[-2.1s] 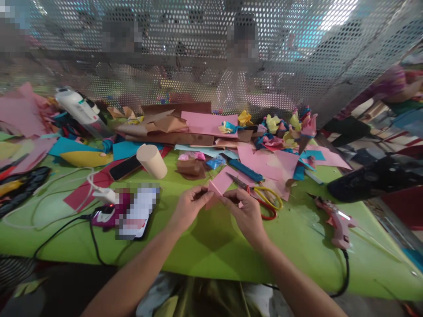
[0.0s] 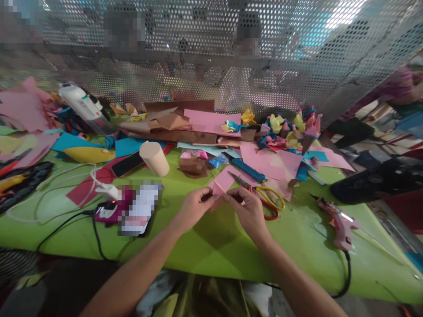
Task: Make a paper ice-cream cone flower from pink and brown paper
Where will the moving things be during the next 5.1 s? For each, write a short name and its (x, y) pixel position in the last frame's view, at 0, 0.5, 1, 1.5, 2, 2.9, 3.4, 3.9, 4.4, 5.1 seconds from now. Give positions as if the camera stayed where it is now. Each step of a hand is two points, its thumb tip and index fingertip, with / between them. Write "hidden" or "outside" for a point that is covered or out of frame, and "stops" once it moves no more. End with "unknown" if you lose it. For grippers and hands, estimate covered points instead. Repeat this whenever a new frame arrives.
left hand: (220, 196)/(222, 197) (220, 192)/(220, 194) (222, 197)/(224, 195) (224, 201)/(226, 202) (225, 204)/(227, 206) (221, 194)/(221, 194) (222, 195)/(222, 193) (224, 202)/(224, 205) (225, 204)/(226, 207) (223, 198)/(223, 193)

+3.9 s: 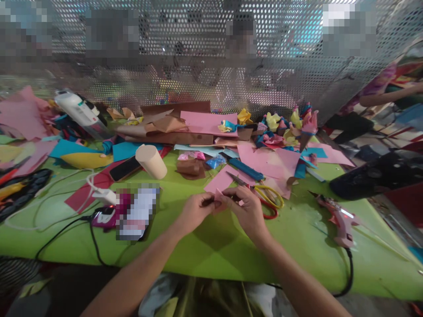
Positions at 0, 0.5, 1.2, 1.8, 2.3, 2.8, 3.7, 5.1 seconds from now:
small folded pink paper: (220, 199) (222, 201) (218, 194) (232, 240) hidden hidden (216, 194) (217, 195)
left hand: (222, 203)/(222, 206) (223, 205)/(224, 208) (221, 199)/(221, 194) (231, 244)/(228, 243) unknown
right hand: (221, 195)/(220, 197) (225, 193)/(221, 195) (225, 196)/(226, 199) (215, 204)/(213, 201) (153, 227)/(149, 232) (164, 213)/(162, 214) (221, 193)/(224, 197) (221, 190)/(222, 193)

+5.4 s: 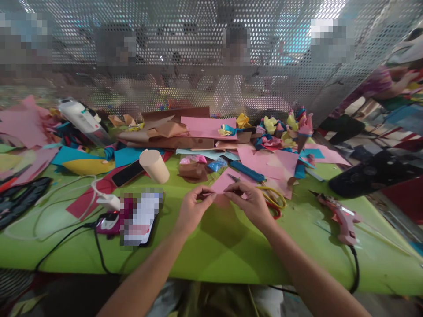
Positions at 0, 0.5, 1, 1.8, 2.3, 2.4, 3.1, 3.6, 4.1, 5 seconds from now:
small folded pink paper: (221, 198) (221, 197) (222, 200) (219, 192) (217, 206) (218, 201) (210, 190) (209, 191) (209, 188) (209, 213)
left hand: (216, 195)/(215, 196) (215, 193)/(215, 195) (218, 196)/(217, 196) (216, 197)/(213, 194) (220, 198)/(217, 198) (219, 196)/(215, 196) (211, 187)/(209, 187) (206, 187)/(206, 187) (210, 194)/(210, 179) (206, 214)/(212, 198)
right hand: (226, 193)/(226, 196) (227, 193)/(227, 197) (223, 195)/(224, 196) (229, 187)/(231, 190) (223, 195)/(224, 193) (225, 193)/(222, 187) (218, 198)/(223, 206) (253, 171)/(249, 177) (284, 191)/(275, 188) (300, 210)/(293, 203)

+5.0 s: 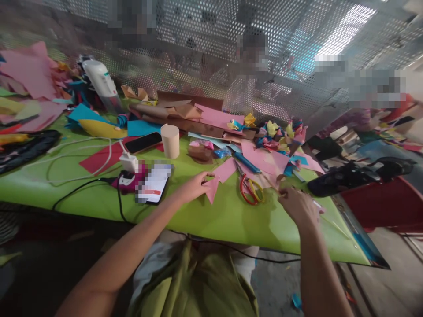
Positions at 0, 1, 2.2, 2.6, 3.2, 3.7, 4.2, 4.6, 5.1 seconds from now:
thin wooden stick: (280, 192) (215, 192) (214, 198) (214, 200) (215, 202) (216, 204) (215, 202) (216, 200) hidden
left hand: (209, 189)/(215, 178) (207, 194)/(214, 192) (207, 204)/(213, 200) (207, 203)/(212, 200) (207, 203)/(210, 203) (206, 206)/(210, 205) (205, 206)/(210, 206) (207, 204)/(211, 204) (208, 204)/(211, 203)
right hand: (283, 198)/(278, 194) (224, 197)/(219, 197) (218, 203)/(211, 200) (218, 207)/(213, 203) (216, 207)/(215, 205) (217, 209)/(214, 207) (216, 205)/(213, 208) (216, 203)/(216, 205) (218, 206)/(213, 208)

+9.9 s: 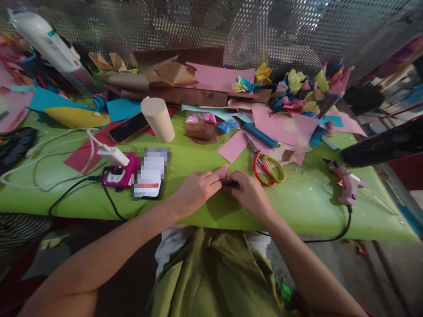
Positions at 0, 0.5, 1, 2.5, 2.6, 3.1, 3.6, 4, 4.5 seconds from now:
left hand: (217, 187)/(221, 186) (218, 186)/(222, 185) (218, 185)/(222, 186) (220, 178)/(219, 182) (219, 178)/(218, 182) (218, 178)/(217, 180) (219, 179)/(220, 180) (221, 173)/(218, 180) (221, 171)/(220, 173)
right hand: (224, 187)/(224, 188) (226, 186)/(224, 187) (232, 188)/(225, 190) (230, 186)/(225, 187) (230, 184)/(225, 187) (229, 182)/(224, 185) (232, 183)/(225, 187) (231, 181)/(226, 185) (232, 179)/(225, 182)

